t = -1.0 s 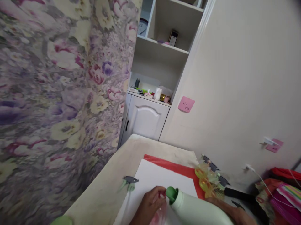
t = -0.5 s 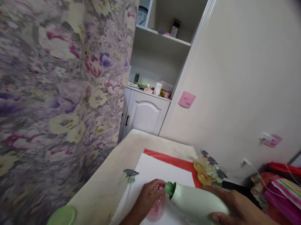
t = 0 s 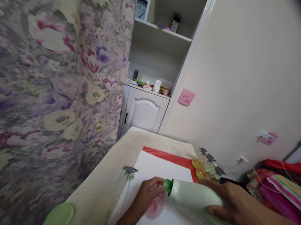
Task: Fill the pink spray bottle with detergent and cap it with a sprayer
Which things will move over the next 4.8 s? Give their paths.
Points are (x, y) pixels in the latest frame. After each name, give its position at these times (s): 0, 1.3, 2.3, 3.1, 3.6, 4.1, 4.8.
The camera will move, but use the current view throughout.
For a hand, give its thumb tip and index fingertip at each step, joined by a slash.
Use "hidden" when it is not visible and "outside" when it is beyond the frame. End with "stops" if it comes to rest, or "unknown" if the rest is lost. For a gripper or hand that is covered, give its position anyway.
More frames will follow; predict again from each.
pale green detergent jug: (207, 207) (211, 209) (214, 210) stops

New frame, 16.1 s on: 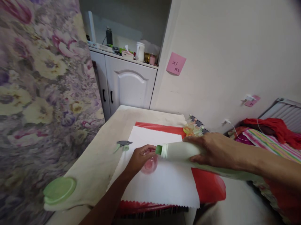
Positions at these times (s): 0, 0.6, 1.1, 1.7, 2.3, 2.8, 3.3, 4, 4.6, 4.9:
pale green detergent jug: (199, 156) (199, 156) (199, 156) (200, 156) (201, 156) (201, 156) (202, 157) (201, 162) (187, 149) (164, 129)
right hand: (194, 158)/(185, 144) (193, 157)/(185, 145) (194, 158)/(184, 142) (194, 158)/(184, 142) (194, 158)/(184, 141) (194, 158)/(185, 144) (194, 158)/(184, 144) (195, 161)/(187, 144) (191, 139)/(189, 133) (173, 124)/(174, 120)

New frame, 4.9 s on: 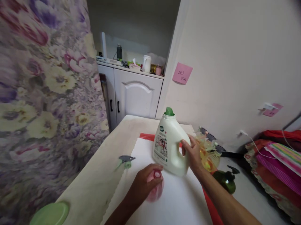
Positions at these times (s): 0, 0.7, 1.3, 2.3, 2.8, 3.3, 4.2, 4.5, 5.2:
pale green detergent jug: (171, 146) (159, 142) stops
pink spray bottle: (154, 186) (160, 188) (166, 191) (161, 189) (162, 187) (164, 184) (164, 190) (164, 190) (166, 192)
grey and green trigger sprayer: (126, 161) (126, 161) (126, 161) (126, 161) (125, 156) (131, 154) (176, 153) (177, 160) (172, 171)
right hand: (182, 140)/(182, 135) (172, 149)/(172, 143) (172, 214)/(174, 183) (164, 206)/(169, 179) unknown

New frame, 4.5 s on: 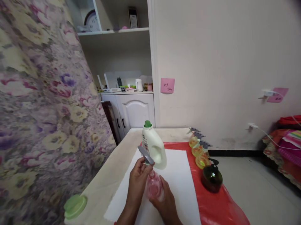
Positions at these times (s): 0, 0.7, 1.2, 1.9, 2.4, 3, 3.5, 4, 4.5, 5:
pink spray bottle: (154, 186) (156, 188) (155, 188) (151, 195) (149, 198) (150, 198) (152, 194) stops
grey and green trigger sprayer: (146, 156) (152, 167) (152, 167) (152, 169) (153, 172) (153, 171) (156, 171) (155, 172) stops
left hand: (152, 164)/(150, 157) (154, 176)/(153, 170) (154, 176)/(155, 168) (152, 181)/(153, 170) (151, 186)/(150, 172) (150, 186)/(149, 172) (153, 185)/(151, 172) stops
right hand: (154, 198)/(161, 176) (154, 198)/(160, 177) (154, 200)/(161, 176) (152, 179)/(150, 170) (150, 181)/(154, 171) (151, 182)/(155, 171) (163, 190)/(166, 181) (168, 175)/(163, 167) (170, 172)/(161, 167) (154, 178)/(151, 167)

